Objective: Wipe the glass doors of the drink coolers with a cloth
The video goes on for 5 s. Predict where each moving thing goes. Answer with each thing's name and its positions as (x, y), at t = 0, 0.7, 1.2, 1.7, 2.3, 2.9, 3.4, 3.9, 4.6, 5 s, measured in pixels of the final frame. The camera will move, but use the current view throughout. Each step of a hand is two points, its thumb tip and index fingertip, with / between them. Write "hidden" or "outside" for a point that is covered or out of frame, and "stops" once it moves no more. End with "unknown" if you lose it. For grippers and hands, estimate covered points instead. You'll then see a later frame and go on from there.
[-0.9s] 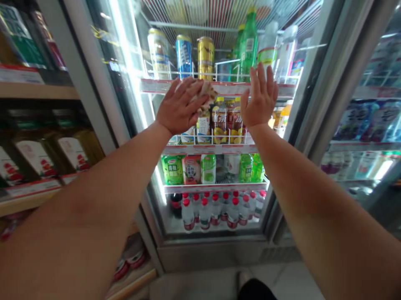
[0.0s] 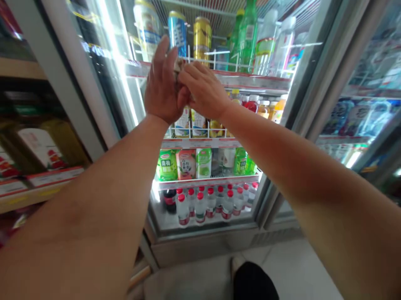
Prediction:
beige and brown patterned cloth: (180, 73) (224, 32) (251, 42) (239, 44) (247, 46) (237, 55) (249, 51) (225, 58) (229, 56) (236, 56)
left hand: (190, 92)/(176, 49) (191, 91)/(190, 66) (190, 93)/(191, 64) (189, 92)/(191, 64) (184, 94)/(189, 63) (188, 93)/(187, 58) (183, 93)/(191, 61) stops
right hand: (184, 92)/(177, 86) (219, 68)/(221, 56) (249, 69)/(254, 34) (233, 67)/(229, 39) (239, 62)/(242, 40) (236, 69)/(237, 41) (245, 63)/(248, 43) (227, 77)/(222, 56) (232, 76)/(225, 56) (236, 74)/(232, 54)

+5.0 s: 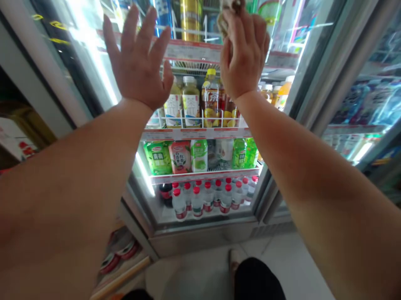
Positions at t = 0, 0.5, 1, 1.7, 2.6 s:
beige and brown patterned cloth: (229, 15) (218, 19) (215, 22) (208, 31) (237, 24)
right hand: (229, 41)/(224, 14) (221, 49)/(210, 21) (220, 52)/(211, 24) (216, 64)/(200, 37) (236, 46)/(239, 9)

